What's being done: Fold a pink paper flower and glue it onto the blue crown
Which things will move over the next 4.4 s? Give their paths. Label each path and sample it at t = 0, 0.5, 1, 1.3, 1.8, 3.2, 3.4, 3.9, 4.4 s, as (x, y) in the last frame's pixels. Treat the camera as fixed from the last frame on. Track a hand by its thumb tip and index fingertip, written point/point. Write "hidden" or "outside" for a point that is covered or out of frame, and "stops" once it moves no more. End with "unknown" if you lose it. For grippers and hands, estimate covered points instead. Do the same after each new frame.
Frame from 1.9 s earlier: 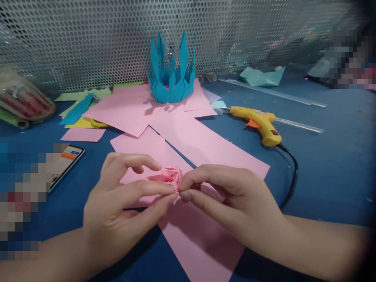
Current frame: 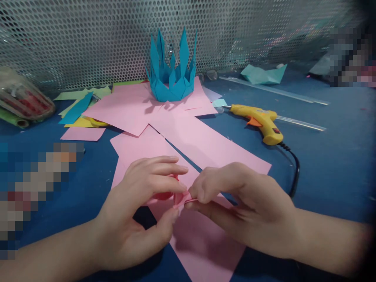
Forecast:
pink origami flower: (180, 199) (181, 187) (176, 188) (180, 194) (180, 205) (179, 198) (180, 199) (180, 201) (178, 213)
left hand: (171, 200)/(185, 194) (169, 197)/(179, 202) (166, 199)/(176, 210) (169, 213)/(182, 204) (178, 213)/(182, 215) (182, 203)/(181, 211) (183, 204)/(178, 210) (183, 210)/(180, 214) (182, 220)/(183, 222)
right hand: (192, 201)/(200, 212) (190, 206)/(180, 205) (192, 204)/(178, 211) (192, 197)/(187, 206) (193, 202)/(188, 214) (194, 194)/(189, 209) (193, 199)/(194, 212) (200, 199)/(202, 213) (196, 211)/(206, 239)

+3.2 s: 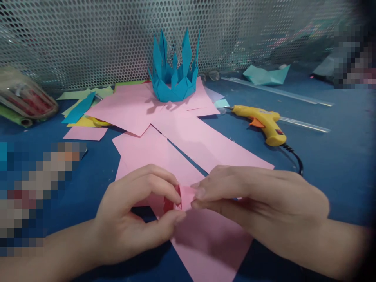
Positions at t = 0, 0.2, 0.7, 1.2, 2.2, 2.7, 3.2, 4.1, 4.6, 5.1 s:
pink origami flower: (182, 198) (183, 199) (183, 201) (181, 213) (184, 202) (182, 203) (179, 209) (180, 199) (179, 214) (183, 220)
left hand: (185, 203)/(184, 211) (186, 205)/(181, 210) (186, 210)/(184, 214) (185, 220)/(186, 222) (184, 214)/(182, 215) (187, 211)/(189, 215) (185, 217)/(188, 221) (182, 193)/(186, 193) (183, 194)/(183, 196) (175, 200)/(183, 211)
right hand: (198, 194)/(193, 209) (197, 199)/(198, 212) (203, 200)/(206, 214) (199, 212)/(210, 240) (191, 203)/(201, 213) (198, 206)/(193, 223) (202, 208)/(190, 226) (196, 191)/(189, 184) (197, 195)/(196, 196) (193, 198)/(190, 195)

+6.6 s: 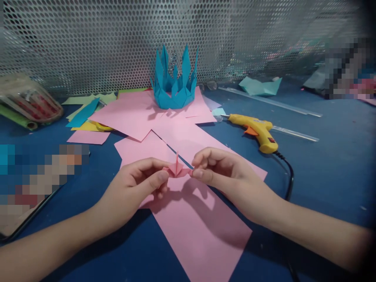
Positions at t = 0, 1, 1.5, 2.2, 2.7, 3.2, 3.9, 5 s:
pink origami flower: (177, 169) (175, 166) (174, 166) (172, 166) (161, 187) (170, 182) (172, 170) (177, 167)
blue paper crown: (175, 91) (175, 91) (175, 91) hidden hidden (160, 124) stops
yellow hot glue gun: (254, 128) (254, 128) (254, 128) (254, 128) (254, 128) (265, 119) (273, 112) (256, 114)
left hand: (175, 170)/(175, 177) (178, 177)/(171, 183) (173, 172)/(173, 168) (162, 169)/(167, 167) (150, 188)/(150, 190) (171, 189)/(159, 180) (171, 170)/(168, 166) (169, 166)/(161, 173)
right hand: (189, 172)/(197, 170) (184, 171)/(183, 169) (184, 167)/(181, 164) unknown

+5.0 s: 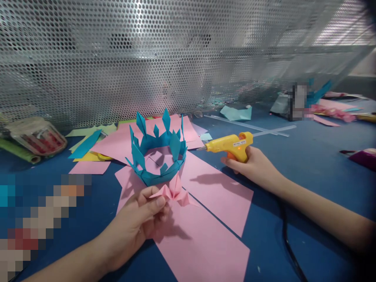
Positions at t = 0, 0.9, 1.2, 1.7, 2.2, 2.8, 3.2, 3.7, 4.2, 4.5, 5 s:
yellow hot glue gun: (231, 145) (236, 183) (235, 181) (234, 184) (233, 184) (234, 183) (235, 182) (235, 181) (235, 180) (236, 181) (240, 172)
left hand: (167, 194)/(161, 200) (168, 195)/(166, 200) (168, 197)/(165, 199) (166, 197)/(162, 203) (168, 197)/(161, 206) (167, 198)/(167, 196) (167, 197)/(168, 195) (168, 199)/(168, 195) (169, 198)/(168, 196) (170, 201)/(170, 196) (170, 201)/(166, 201)
right hand: (221, 159)/(231, 160) (223, 187)/(229, 185) (224, 185)/(229, 185) (223, 188)/(224, 185) (222, 187)/(222, 185) (221, 186)/(222, 184) (222, 184)/(224, 183) (223, 182)/(226, 184) (223, 181)/(226, 182) (223, 183)/(224, 181) (227, 177)/(231, 177)

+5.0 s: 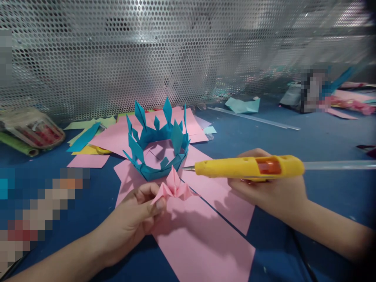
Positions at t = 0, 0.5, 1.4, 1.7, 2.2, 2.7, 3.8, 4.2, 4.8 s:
yellow hot glue gun: (250, 168) (249, 167) (246, 167) (244, 175) (241, 180) stops
left hand: (169, 199)/(165, 198) (170, 199)/(159, 205) (169, 195)/(166, 194) (172, 198)/(162, 202) (172, 196)/(160, 205) (173, 198)/(163, 201) (166, 194)/(162, 199) (165, 193)/(166, 190) (166, 192)/(162, 198)

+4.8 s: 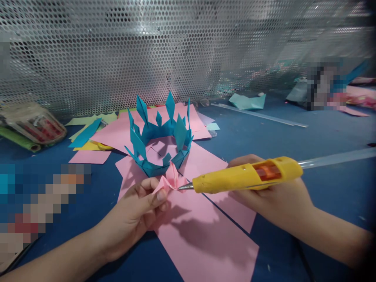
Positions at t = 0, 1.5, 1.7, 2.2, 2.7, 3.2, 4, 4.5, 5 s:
pink origami flower: (171, 181) (169, 182) (169, 181) (169, 181) (174, 181) (177, 194) (188, 208) (191, 208) (201, 201)
yellow hot glue gun: (249, 175) (248, 173) (247, 174) (243, 173) (242, 137) (249, 141) (266, 144) stops
left hand: (168, 188)/(164, 194) (169, 188)/(162, 196) (170, 187)/(161, 198) (169, 190)/(161, 196) (167, 187)/(165, 193) (173, 198)/(166, 199) (184, 203)/(177, 198) (188, 202)/(178, 200) (188, 196)/(182, 199)
right hand: (230, 171)/(229, 175) (231, 172)/(233, 176) (229, 173)/(233, 176) (232, 172)/(232, 174) (236, 145)/(255, 145) (247, 135)/(264, 140) (196, 200)/(185, 201) (195, 221)/(194, 211) (210, 195)/(211, 201)

